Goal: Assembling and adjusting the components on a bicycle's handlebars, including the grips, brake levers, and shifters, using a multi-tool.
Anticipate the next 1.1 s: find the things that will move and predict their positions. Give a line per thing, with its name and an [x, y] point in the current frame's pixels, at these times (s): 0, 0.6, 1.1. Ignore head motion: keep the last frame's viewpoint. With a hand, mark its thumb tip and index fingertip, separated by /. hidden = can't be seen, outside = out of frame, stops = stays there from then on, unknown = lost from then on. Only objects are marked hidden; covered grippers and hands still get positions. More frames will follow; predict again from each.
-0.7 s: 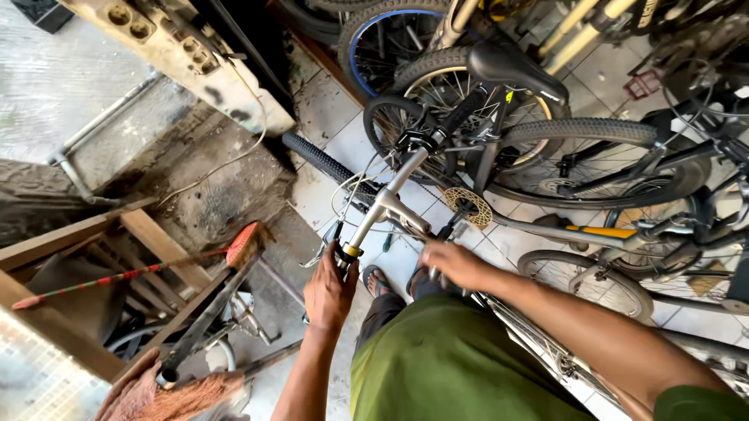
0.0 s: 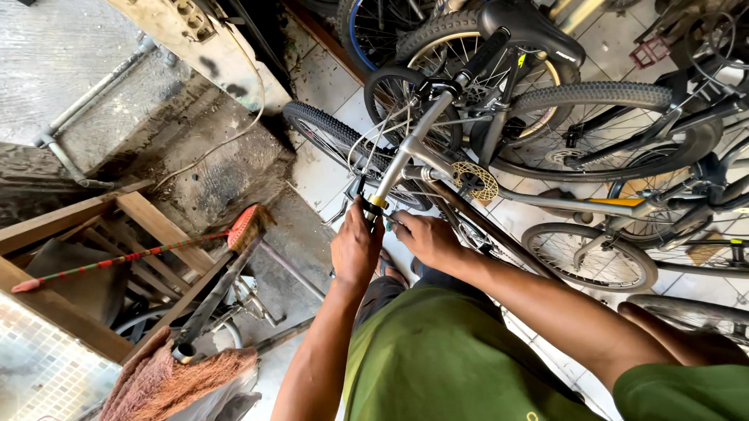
right hand: [395, 226]/[397, 226] [393, 225]/[395, 222] [389, 243]/[392, 220]

